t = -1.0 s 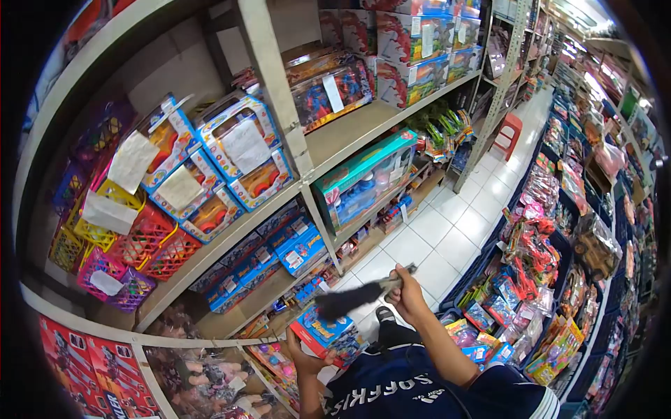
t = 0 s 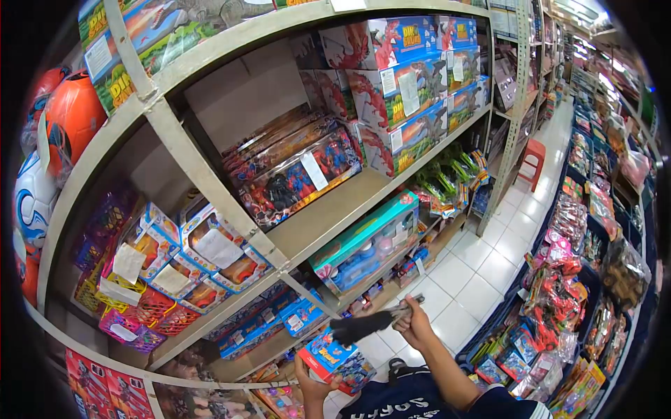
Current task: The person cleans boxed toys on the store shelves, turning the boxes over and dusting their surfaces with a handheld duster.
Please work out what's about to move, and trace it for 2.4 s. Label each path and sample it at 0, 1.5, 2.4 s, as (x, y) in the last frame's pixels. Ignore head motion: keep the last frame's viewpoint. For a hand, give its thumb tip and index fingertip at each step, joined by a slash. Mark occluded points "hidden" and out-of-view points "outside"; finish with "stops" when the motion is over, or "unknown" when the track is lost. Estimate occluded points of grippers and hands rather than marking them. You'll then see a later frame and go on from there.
blue and red toy box: (326, 354) (335, 341) (272, 400)
black handheld duster: (373, 322) (368, 326) (270, 379)
left hand: (342, 376)/(311, 347) (350, 365)/(315, 340) (283, 415)/(251, 395)
right hand: (408, 296)/(402, 307) (379, 281)/(376, 295) (270, 343)/(275, 354)

